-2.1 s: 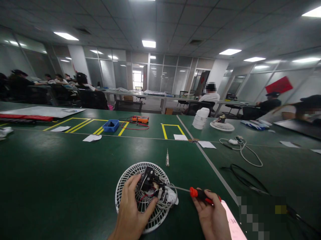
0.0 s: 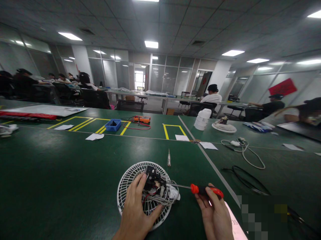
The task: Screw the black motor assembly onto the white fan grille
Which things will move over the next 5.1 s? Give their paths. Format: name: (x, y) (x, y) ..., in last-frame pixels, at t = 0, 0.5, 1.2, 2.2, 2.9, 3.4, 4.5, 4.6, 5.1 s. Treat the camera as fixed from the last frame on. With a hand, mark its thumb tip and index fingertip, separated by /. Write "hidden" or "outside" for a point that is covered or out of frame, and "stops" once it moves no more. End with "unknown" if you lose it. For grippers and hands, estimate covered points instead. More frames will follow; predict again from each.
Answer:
left hand: (155, 199)/(144, 175) (153, 198)/(144, 175) (148, 197)/(144, 174) (152, 198)/(145, 175) (155, 198)/(144, 175) (155, 199)/(146, 176) (157, 204)/(154, 184) (156, 202)/(154, 183) (153, 195)/(150, 179)
right hand: (206, 185)/(210, 185) (206, 186)/(209, 184) (205, 184)/(206, 184) (207, 188)/(206, 184) (201, 186)/(205, 182) (201, 185)/(202, 182) (201, 185)/(209, 199) stops

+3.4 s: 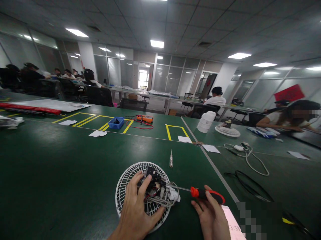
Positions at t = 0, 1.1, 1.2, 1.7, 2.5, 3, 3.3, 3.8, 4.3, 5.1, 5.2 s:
left hand: (157, 200)/(149, 176) (158, 204)/(157, 184) (158, 203)/(156, 184) (156, 195)/(154, 179) (158, 190)/(158, 182) (156, 192)/(157, 184) (156, 192)/(157, 183) (156, 192)/(157, 183) (156, 192)/(157, 183) (156, 193)/(164, 183) (156, 193)/(164, 183)
right hand: (205, 189)/(205, 186) (204, 188)/(211, 203) (204, 188)/(211, 203) (205, 187)/(210, 201) (205, 190)/(207, 196) (204, 190)/(205, 190) (206, 189)/(210, 189) (202, 190)/(205, 185) (202, 190)/(204, 184) (197, 191)/(199, 185) (198, 192)/(201, 185)

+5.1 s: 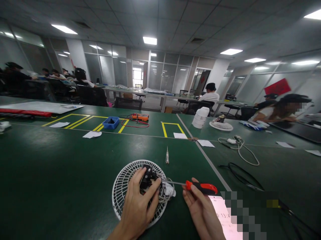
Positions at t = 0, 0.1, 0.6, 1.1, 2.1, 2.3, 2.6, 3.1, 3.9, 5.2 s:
left hand: (152, 189)/(159, 179) (152, 189)/(159, 179) (152, 189)/(159, 182) (151, 190)/(159, 182) (150, 190)/(157, 182) (150, 190)/(157, 182) (151, 190)/(158, 182) (150, 190)/(158, 182) (150, 190)/(158, 183) (151, 179)/(153, 167)

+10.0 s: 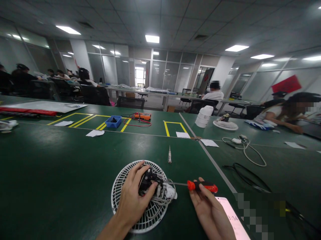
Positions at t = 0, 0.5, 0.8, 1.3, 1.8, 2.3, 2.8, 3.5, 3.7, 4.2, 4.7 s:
red and black screwdriver: (194, 185) (194, 185) (194, 186) (193, 187) (194, 185) (194, 188) (195, 187) (195, 187) (195, 187) (196, 187) (200, 200)
left hand: (151, 181)/(148, 166) (151, 182)/(149, 164) (151, 182)/(150, 166) (151, 183)/(149, 166) (151, 183)/(148, 166) (151, 183)/(145, 165) (150, 182)/(145, 165) (152, 182)/(146, 165) (152, 182)/(146, 166) (151, 182)/(146, 166) (150, 182)/(137, 160)
right hand: (199, 183)/(201, 178) (199, 184)/(201, 179) (200, 185)/(202, 179) (199, 182)/(202, 183) (200, 184)/(205, 182) (200, 186)/(201, 179) (200, 183)/(201, 182) (204, 186)/(200, 184) (201, 187)/(200, 186) (201, 187)/(201, 187) (194, 185)/(193, 187)

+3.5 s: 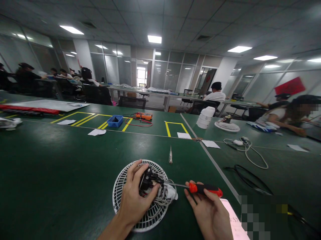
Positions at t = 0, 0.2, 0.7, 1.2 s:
red and black screwdriver: (196, 188) (196, 188) (197, 188) (201, 200)
left hand: (153, 181)/(147, 165) (153, 181)/(148, 166) (153, 181)/(148, 166) (152, 181)/(139, 160)
right hand: (205, 186)/(202, 185) (202, 188)/(201, 187) (203, 187)/(203, 188) (195, 185)/(194, 188)

